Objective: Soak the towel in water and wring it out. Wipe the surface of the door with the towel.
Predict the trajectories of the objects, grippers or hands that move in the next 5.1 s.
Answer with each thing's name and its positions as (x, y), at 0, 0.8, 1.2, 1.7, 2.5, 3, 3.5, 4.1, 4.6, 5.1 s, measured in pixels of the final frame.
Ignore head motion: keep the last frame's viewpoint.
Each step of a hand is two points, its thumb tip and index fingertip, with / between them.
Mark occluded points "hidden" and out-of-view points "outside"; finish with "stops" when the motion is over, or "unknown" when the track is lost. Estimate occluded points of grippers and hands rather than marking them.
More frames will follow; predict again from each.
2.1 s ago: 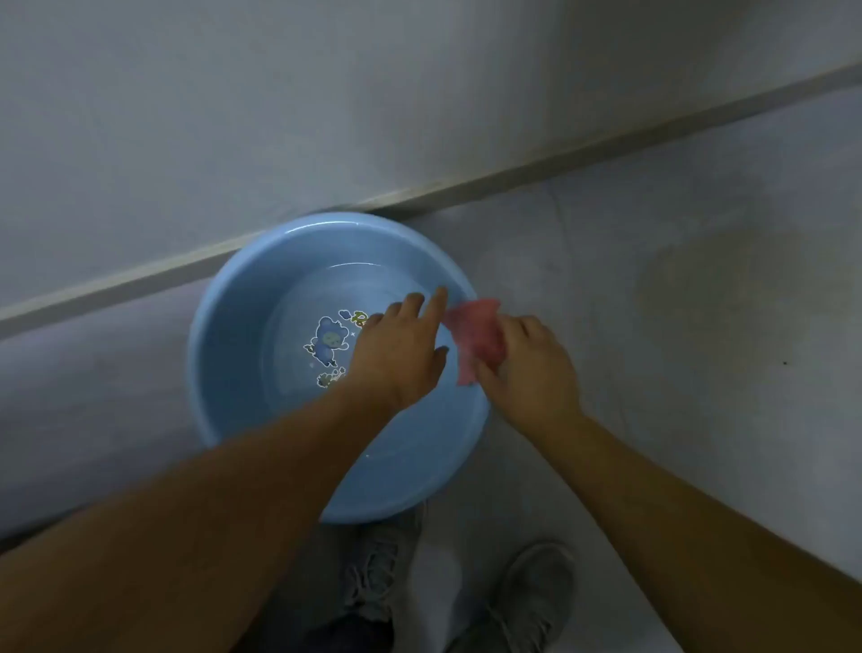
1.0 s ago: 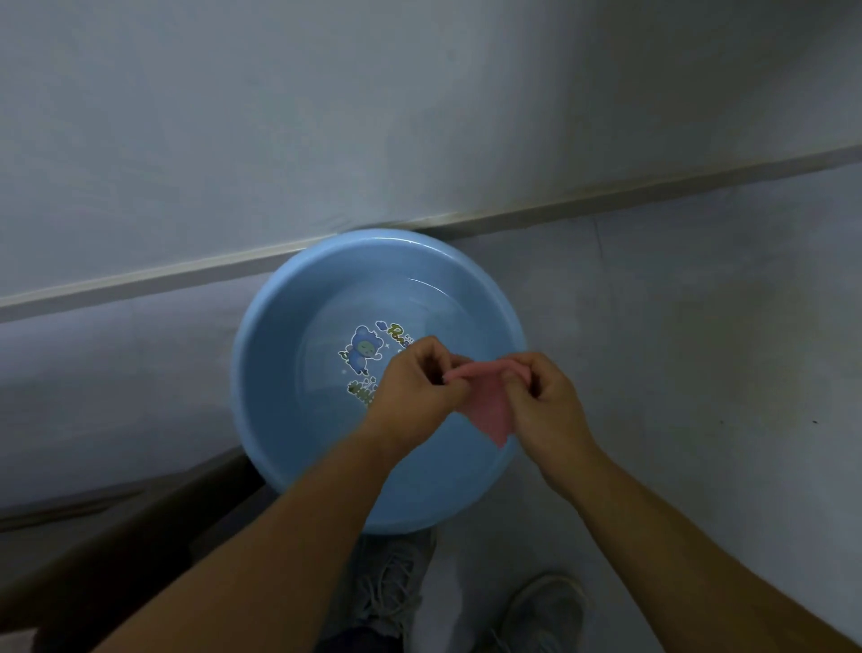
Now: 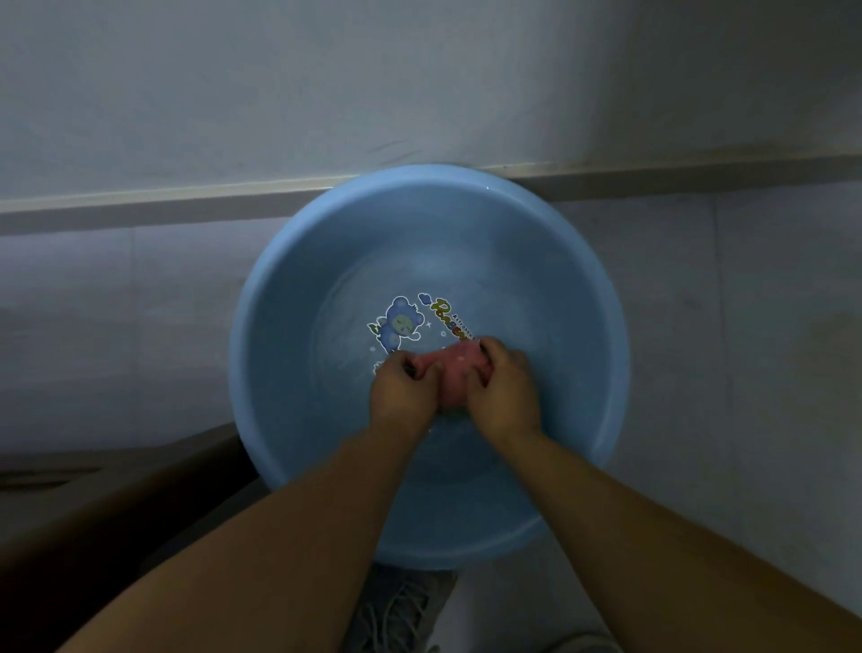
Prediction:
pink towel: (451, 369) hidden hidden (442, 356) (498, 391) (558, 429) hidden hidden hidden hidden
left hand: (435, 365)/(424, 372) (449, 366)/(453, 401) (440, 351)/(470, 388) (460, 342)/(461, 361) (440, 353)/(470, 389) (526, 370)/(527, 372) unknown
right hand: (469, 371)/(475, 341) (465, 366)/(448, 396) (464, 360)/(446, 396) (471, 349)/(458, 365) (459, 357)/(446, 396) (578, 387)/(570, 372) unknown

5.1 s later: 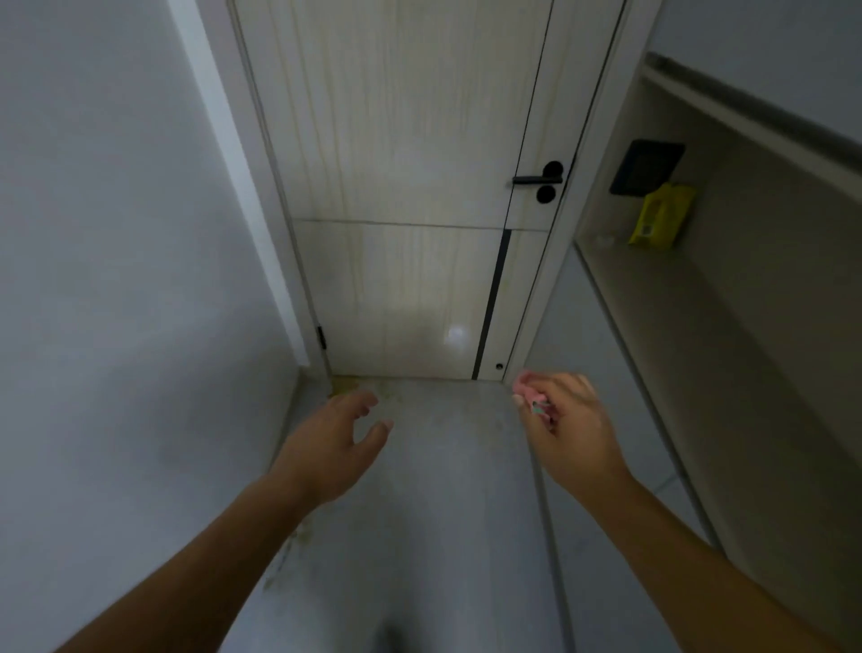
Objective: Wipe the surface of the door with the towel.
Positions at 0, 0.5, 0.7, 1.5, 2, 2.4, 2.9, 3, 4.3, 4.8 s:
pink towel: (535, 399) (560, 227) (558, 197) (534, 180) (555, 189) (537, 189) (543, 190) (530, 193) outside outside
left hand: (386, 417)/(375, 397) (467, 237)/(458, 229) (487, 211)/(477, 207) (511, 168)/(518, 175) (514, 172)/(517, 180) (516, 178)/(510, 185) (516, 175)/(511, 186) (517, 175)/(512, 188) outside outside
right hand: (527, 394)/(521, 392) (553, 223)/(550, 225) (552, 187)/(548, 195) (522, 196)/(524, 178) (564, 176)/(560, 178) (545, 184)/(536, 181) (547, 185)/(541, 180) (535, 188)/(526, 182) outside outside

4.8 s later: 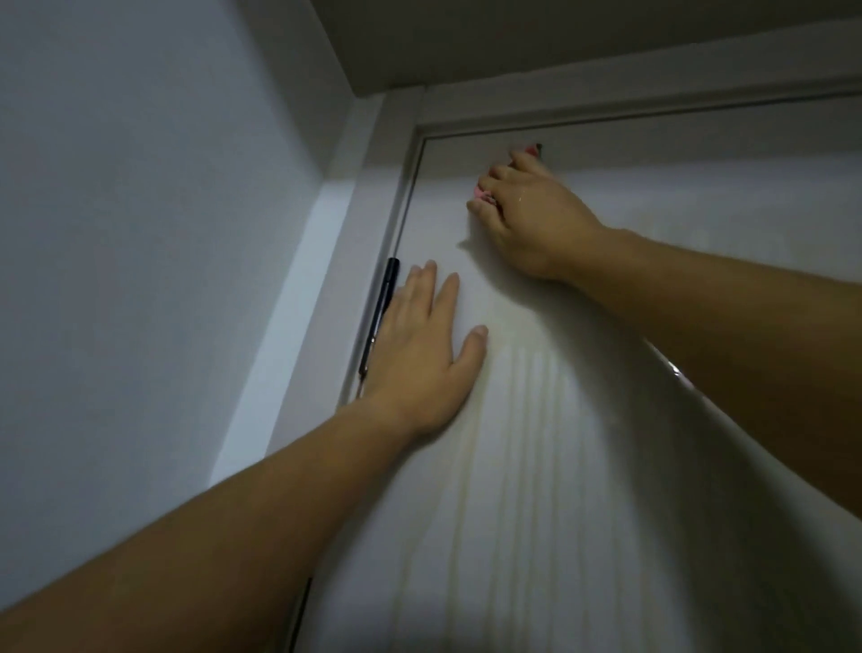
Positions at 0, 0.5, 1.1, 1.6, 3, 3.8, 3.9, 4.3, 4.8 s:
pink towel: (498, 182) (438, 198) (424, 193) (451, 207) (561, 191) (645, 189) (671, 182) (700, 182) (796, 133)
left hand: (479, 322)/(449, 263) (477, 319)/(449, 262) (471, 319)/(449, 265) (470, 323)/(449, 267) (495, 300)/(476, 257) (635, 276)/(615, 229) (638, 279)/(615, 237) (706, 275)/(664, 224) (729, 273)/(676, 227)
right hand: (474, 202)/(481, 203) (422, 217)/(414, 181) (404, 202)/(404, 163) (439, 219)/(434, 180) (543, 211)/(546, 160) (631, 215)/(627, 157) (661, 207)/(651, 150) (702, 207)/(687, 148) (779, 149)/(785, 96)

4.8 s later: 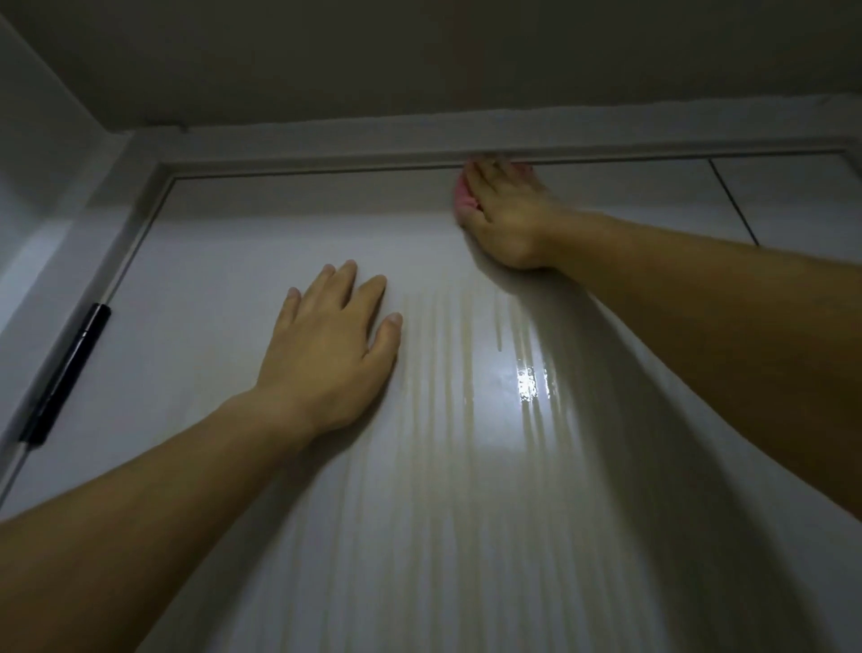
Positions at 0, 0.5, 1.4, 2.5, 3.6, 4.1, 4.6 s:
pink towel: (477, 193) (510, 196) (638, 219) (826, 227) (709, 282) (642, 304) (622, 251)
left hand: (393, 311)/(378, 269) (461, 313)/(449, 262) (607, 310)/(579, 259) (737, 350)/(655, 280) (679, 356)/(631, 289) (594, 355)/(555, 293) (558, 355)/(535, 295)
right hand: (460, 204)/(470, 163) (495, 219)/(497, 174) (631, 243)/(623, 191) (813, 242)/(816, 201) (698, 316)/(693, 248) (639, 339)/(622, 269) (598, 275)/(612, 219)

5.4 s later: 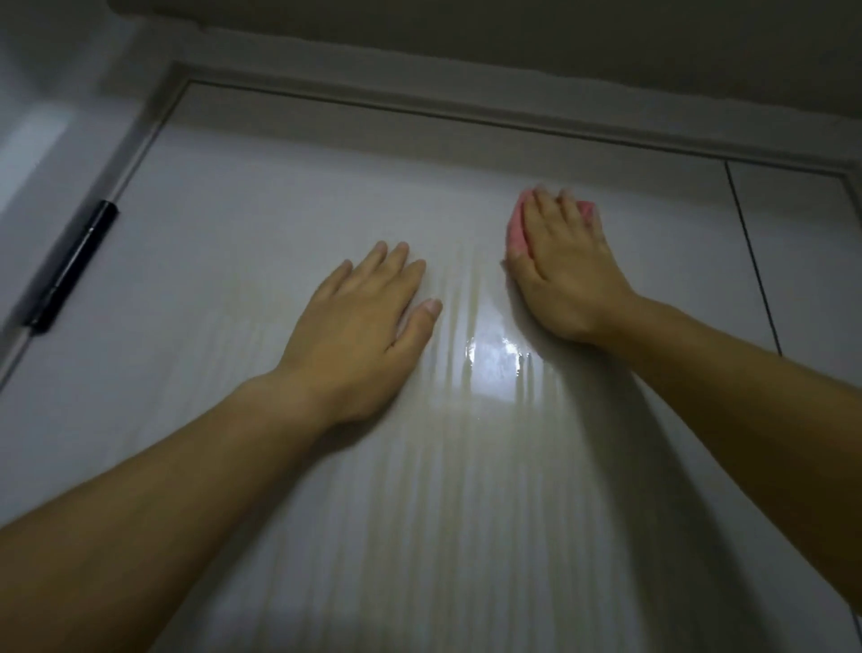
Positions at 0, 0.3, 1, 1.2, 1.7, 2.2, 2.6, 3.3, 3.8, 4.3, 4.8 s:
pink towel: (535, 222) (494, 227) (357, 260) (378, 211) (215, 265) (108, 283) (74, 323) (187, 359) (328, 319) (447, 299) (466, 379)
left hand: (430, 298)/(421, 251) (386, 315)/(380, 259) (278, 319)/(287, 261) (202, 316)/(207, 264) (134, 355)/(138, 289) (65, 433)/(53, 345) (32, 472)/(27, 377) (47, 450)/(60, 376) (165, 458)/(178, 378) (273, 459)/(282, 379) (401, 471)/(401, 388)
right hand: (512, 243)/(531, 190) (474, 255)/(482, 195) (349, 292)/(345, 225) (348, 237)/(373, 179) (196, 297)/(199, 228) (86, 321)/(84, 249) (66, 368)/(58, 294) (174, 417)/(174, 336) (320, 360)/(319, 287) (428, 339)/(440, 275) (459, 431)/(448, 351)

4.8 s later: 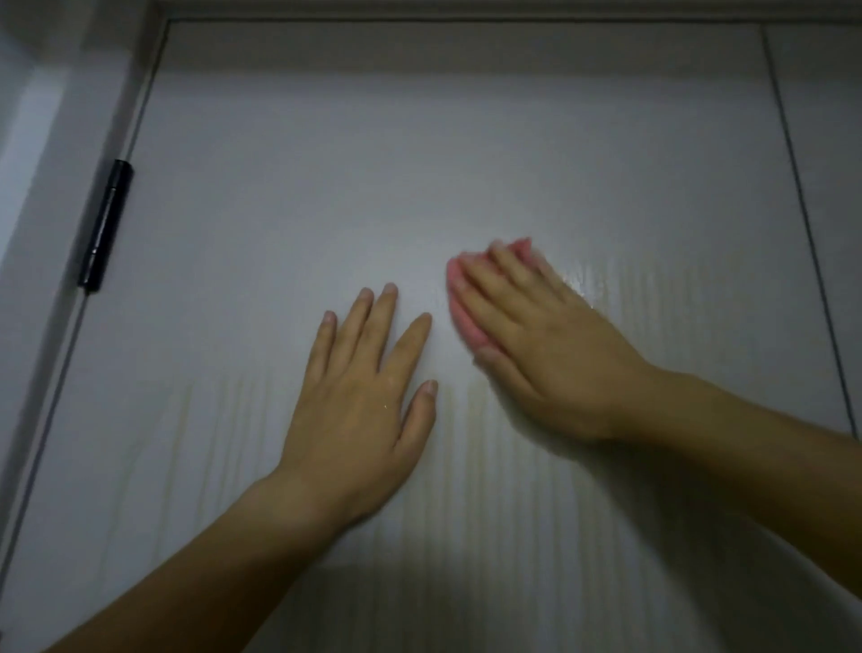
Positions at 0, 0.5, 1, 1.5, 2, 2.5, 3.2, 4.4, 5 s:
pink towel: (482, 292) (590, 271) (720, 231) (784, 268) outside outside outside (703, 390) (598, 414)
left hand: (429, 378)/(422, 308) (505, 387)/(490, 319) (577, 394)/(551, 326) (723, 443)/(687, 370) (814, 502)/(774, 419) (822, 506)/(771, 416) (767, 545)/(726, 456) (581, 533)/(546, 447) (502, 542)/(477, 453)
right hand: (480, 340)/(463, 267) (594, 314)/(577, 240) (703, 264)/(704, 195) (762, 302)/(774, 229) (844, 331)/outside outside outside (693, 440)/(685, 356) (584, 470)/(578, 384)

